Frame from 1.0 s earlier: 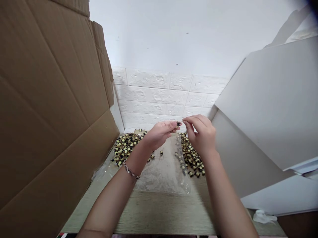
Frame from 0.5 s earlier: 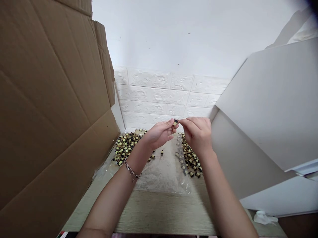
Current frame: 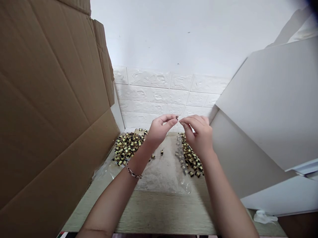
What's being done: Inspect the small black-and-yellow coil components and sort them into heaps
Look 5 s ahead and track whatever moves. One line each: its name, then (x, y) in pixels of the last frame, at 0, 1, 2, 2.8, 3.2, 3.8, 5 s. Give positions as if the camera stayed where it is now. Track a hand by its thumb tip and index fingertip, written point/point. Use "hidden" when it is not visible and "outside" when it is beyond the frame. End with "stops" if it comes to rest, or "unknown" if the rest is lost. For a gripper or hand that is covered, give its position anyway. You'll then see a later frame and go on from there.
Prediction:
small black-and-yellow coil: (176, 118) (173, 119) (174, 122) (175, 122) (175, 120) (183, 125) (182, 124)
left hand: (178, 119)/(178, 118) (175, 123)/(175, 117) (177, 124)/(177, 120) (177, 124)/(177, 121) (178, 122)/(178, 119) (181, 120)/(185, 129) (180, 119)/(184, 126)
right hand: (183, 123)/(179, 124) (181, 123)/(178, 124) (181, 121)/(179, 123) (179, 124)/(178, 126) (182, 124)/(181, 127) (189, 125)/(185, 126) (190, 125)/(183, 124)

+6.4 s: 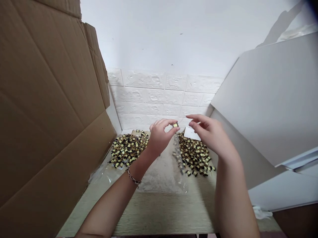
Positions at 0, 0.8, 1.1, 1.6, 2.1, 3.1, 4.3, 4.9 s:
small black-and-yellow coil: (175, 125) (176, 125) (177, 127) (175, 125) (175, 125) (164, 114) (150, 112) hidden
crumpled white tissue: hidden hidden hidden hidden hidden (160, 133) (160, 133) (168, 124)
left hand: (180, 128)/(179, 123) (180, 128)/(178, 123) (180, 130)/(180, 125) (179, 128)/(179, 124) (179, 128)/(178, 123) (166, 118)/(165, 112) (152, 113)/(152, 110) (162, 122)/(163, 119)
right hand: (192, 123)/(186, 118) (184, 125)/(181, 125) (186, 123)/(182, 125) (184, 125)/(181, 124) (184, 124)/(181, 127) (275, 194)/(266, 201) (195, 177)/(189, 174) (168, 129)/(167, 131)

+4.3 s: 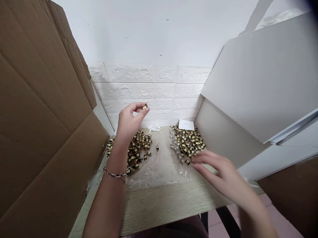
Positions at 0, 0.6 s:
crumpled white tissue: (155, 128) (163, 118)
left hand: (148, 108)/(147, 105) (160, 117)/(159, 114)
right hand: (198, 165)/(191, 164) (164, 124)/(162, 125)

